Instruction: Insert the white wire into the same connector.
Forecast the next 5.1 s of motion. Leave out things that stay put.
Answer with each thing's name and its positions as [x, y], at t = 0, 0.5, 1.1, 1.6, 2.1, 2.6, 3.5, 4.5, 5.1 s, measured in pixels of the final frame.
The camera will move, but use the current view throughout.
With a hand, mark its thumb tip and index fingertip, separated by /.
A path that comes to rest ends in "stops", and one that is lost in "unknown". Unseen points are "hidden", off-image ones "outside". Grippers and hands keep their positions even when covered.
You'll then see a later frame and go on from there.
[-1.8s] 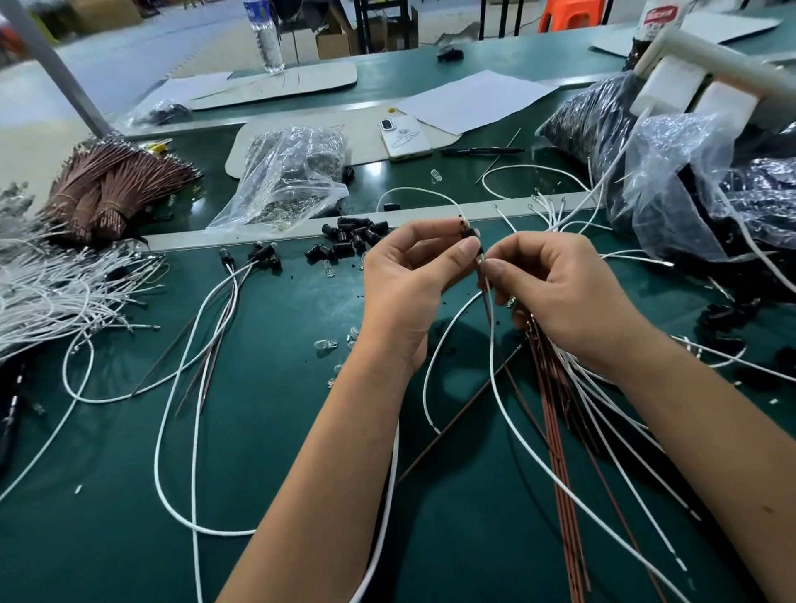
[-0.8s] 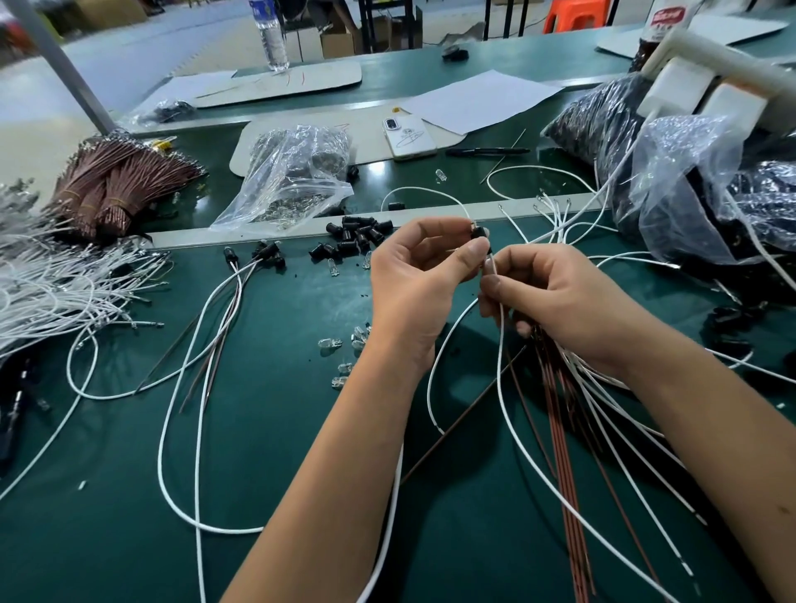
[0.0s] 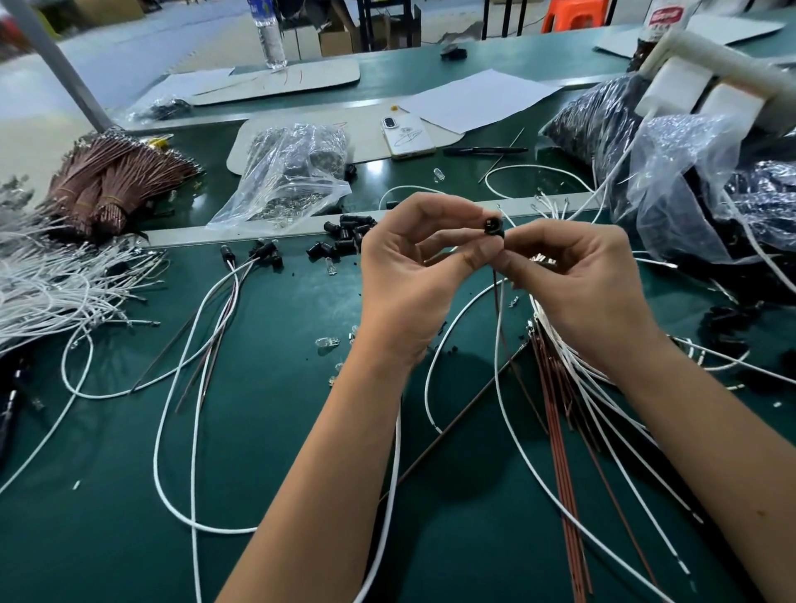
white wire: [532, 466] [518, 470] [511, 471] [532, 466] [532, 467] [531, 466] [536, 467] [538, 469] [547, 466]
brown wire: [500, 329] [495, 341] [496, 343] [497, 347] [496, 350] [500, 348] [497, 343] [506, 375] [509, 366]
left hand: [499, 251]/[476, 224] [501, 248]/[474, 224] [500, 250]/[473, 224] [498, 250]/[474, 223] [498, 249]/[474, 222] [499, 252]/[480, 224] [493, 251]/[481, 228] [485, 247]/[480, 238] [483, 249]/[481, 240]
right hand: [488, 255]/[489, 251] [492, 245]/[495, 245] [491, 246]/[488, 243] [489, 246]/[484, 246] [489, 252]/[486, 253] [487, 256]/[484, 259] [480, 262]/[482, 272] [477, 273]/[482, 285] [482, 272]/[485, 284]

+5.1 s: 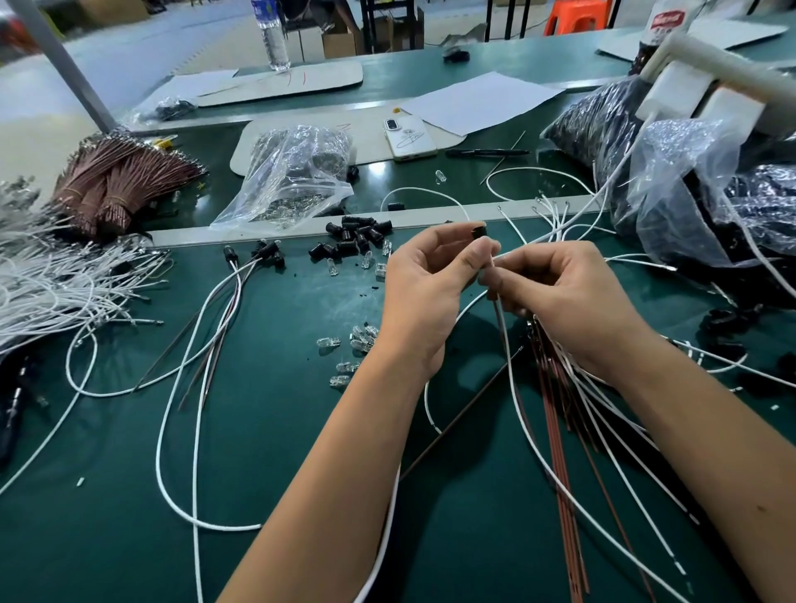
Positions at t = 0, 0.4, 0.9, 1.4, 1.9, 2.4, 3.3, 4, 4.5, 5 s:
black connector socket: [480, 233] [476, 240] [474, 241] [481, 243] [477, 246] [473, 239] [493, 237] [298, 182] [343, 195] [455, 274]
white wire: [546, 466] [550, 468] [552, 466] [554, 462] [551, 459] [550, 459] [565, 468] [393, 495] [355, 482] [371, 476]
brown wire: [509, 367] [507, 349] [502, 346] [507, 344] [502, 349] [493, 348] [485, 340] [403, 332] [353, 327] hidden
left hand: [483, 250]/[481, 242] [484, 254]/[477, 249] [483, 258]/[478, 249] [490, 259]/[485, 254] [488, 261]/[481, 256] [484, 258]/[476, 248] [496, 268]/[491, 232] [315, 210]/[318, 198] [356, 220]/[349, 211] [450, 296]/[449, 279]
right hand: [483, 273]/[485, 285] [483, 273]/[486, 285] [484, 275]/[486, 287] [489, 270]/[492, 282] [484, 277]/[486, 290] [478, 275]/[480, 286] [492, 256]/[487, 252] [429, 312]/[429, 305] [383, 332]/[394, 321] [494, 253]/[485, 248]

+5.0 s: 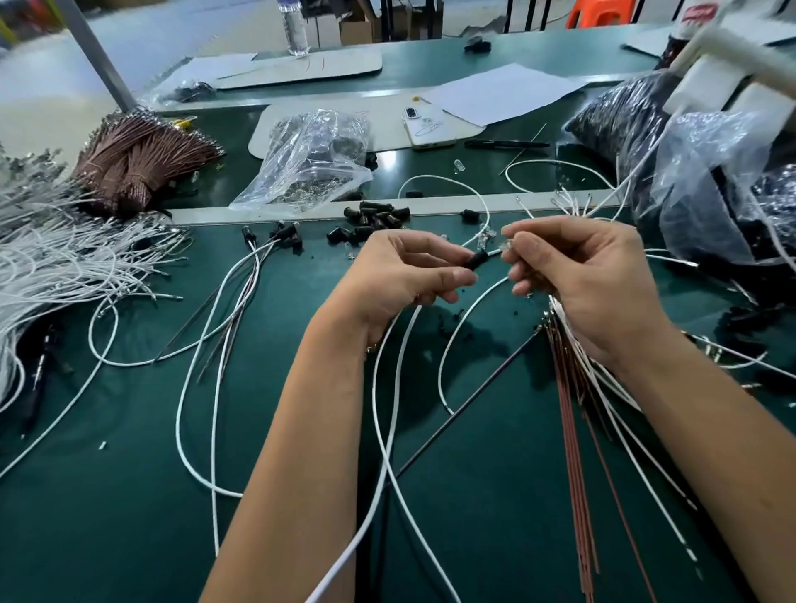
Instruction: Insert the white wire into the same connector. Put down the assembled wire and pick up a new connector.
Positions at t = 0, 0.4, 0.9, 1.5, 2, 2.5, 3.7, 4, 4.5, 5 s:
black connector socket: [475, 260] [482, 263] [487, 265] [488, 261] [493, 261] [497, 259] [494, 244] [499, 227] [503, 128] [273, 197]
white wire: [384, 454] [388, 451] [388, 449] [394, 447] [396, 450] [405, 446] [425, 438] [434, 447] [224, 358] [133, 398]
brown wire: hidden hidden hidden hidden hidden hidden hidden hidden [408, 204] [219, 346]
left hand: [469, 282]/[469, 265] [473, 284]/[482, 266] [478, 282]/[481, 269] [480, 274]/[481, 266] [486, 274]/[484, 269] [493, 272]/[484, 262] [489, 256]/[487, 254] [497, 244]/[487, 241] [320, 231]/[330, 260] [175, 308]/[151, 334]
right hand: [517, 240]/[507, 235] [504, 252]/[503, 245] [503, 261]/[501, 259] [504, 254]/[503, 260] [506, 256]/[501, 256] [507, 253]/[504, 252] [507, 256]/[498, 229] [506, 230]/[490, 224] [517, 117]/[490, 127] [259, 226]/[268, 215]

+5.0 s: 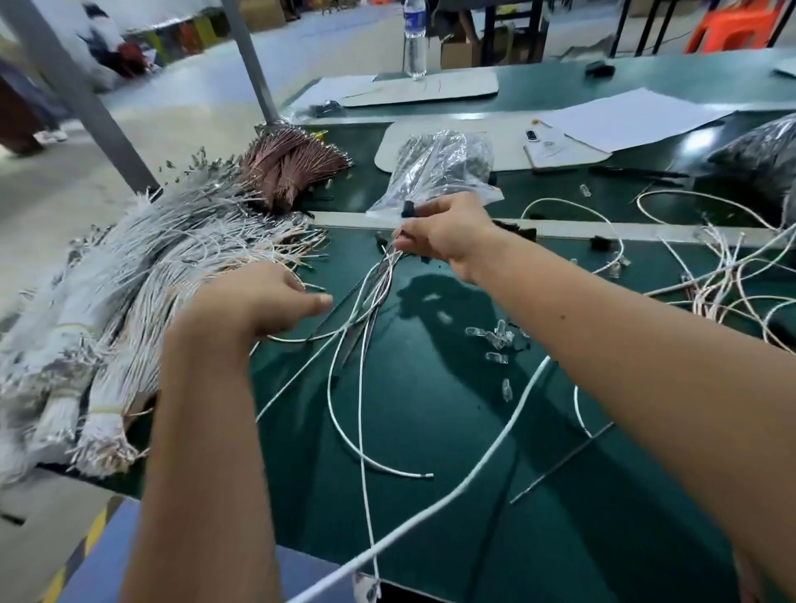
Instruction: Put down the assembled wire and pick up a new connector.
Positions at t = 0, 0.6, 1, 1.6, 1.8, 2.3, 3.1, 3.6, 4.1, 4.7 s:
black connector socket: [409, 209] [368, 243] stops
brown wire: [357, 336] [357, 311] stops
brown wire: [572, 456] [572, 456] [572, 456] [572, 456] [572, 456] [572, 456] [591, 299] [603, 194] [605, 202] [624, 196]
left hand: [333, 298]/[308, 318] [449, 265]/[440, 242] [497, 263]/[500, 251] [496, 258]/[502, 251] [520, 254]/[520, 225] [646, 239]/[631, 257] [649, 280]/[641, 316] [603, 231]/[626, 277] [615, 235]/[655, 272] [641, 227]/[672, 239]
right hand: [404, 235]/[410, 225] [520, 247]/[511, 241] [516, 251]/[513, 229] [519, 250]/[513, 240] [527, 234]/[524, 227] [661, 275]/[694, 295] [669, 274]/[675, 271] [606, 316]/[607, 327] [622, 301]/[631, 311] [620, 304]/[618, 315]

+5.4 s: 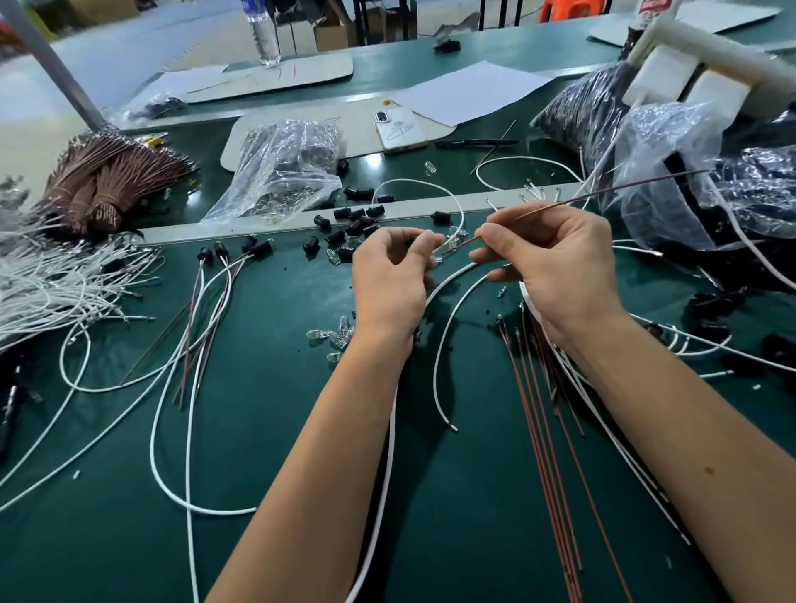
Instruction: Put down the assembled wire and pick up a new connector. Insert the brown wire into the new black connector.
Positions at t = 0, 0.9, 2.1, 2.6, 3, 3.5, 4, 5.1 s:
black connector socket: hidden [448, 247] [460, 241] [469, 240] [476, 248] [489, 251] [433, 220] [430, 221]
brown wire: [585, 198] [586, 198] [609, 201] [609, 205] [598, 199] [594, 185] [400, 163] [474, 365]
left hand: [425, 236]/[426, 240] [457, 262]/[445, 252] [469, 258]/[455, 241] [473, 258]/[464, 237] [479, 268]/[468, 250] [490, 272]/[477, 257] [456, 235]/[439, 219] [452, 230]/[424, 224]
right hand: [479, 227]/[487, 224] [495, 221]/[501, 219] [482, 236]/[485, 243] [482, 234]/[486, 239] [485, 228]/[497, 239] [534, 193]/[479, 228] [443, 267]/[444, 279] [438, 307]/[448, 334]

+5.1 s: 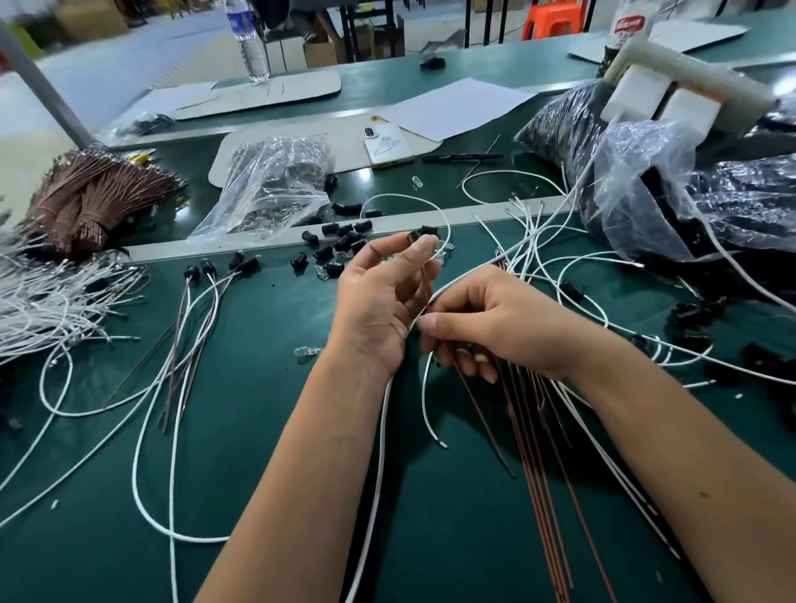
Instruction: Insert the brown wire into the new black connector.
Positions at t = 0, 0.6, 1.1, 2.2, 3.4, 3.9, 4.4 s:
black connector socket: [415, 237] [422, 246] hidden hidden hidden hidden [406, 267]
brown wire: [463, 379] [418, 392] [407, 429] [401, 397] [382, 365] [387, 405] [389, 403]
white wire: hidden [513, 280] [535, 196] [429, 257] [416, 254] [427, 273] [476, 251]
left hand: [437, 247]/[409, 240] [432, 257]/[419, 250] [454, 264]/[468, 255] [394, 224]/[412, 235] [334, 213]/[352, 221] [413, 231]/[428, 246] [416, 239]/[445, 246]
right hand: [425, 323]/[435, 350] [505, 237]/[519, 261] [533, 191]/[535, 205] [467, 311]/[464, 325] [563, 177]/[541, 193] [441, 298]/[447, 308] [483, 230]/[476, 244]

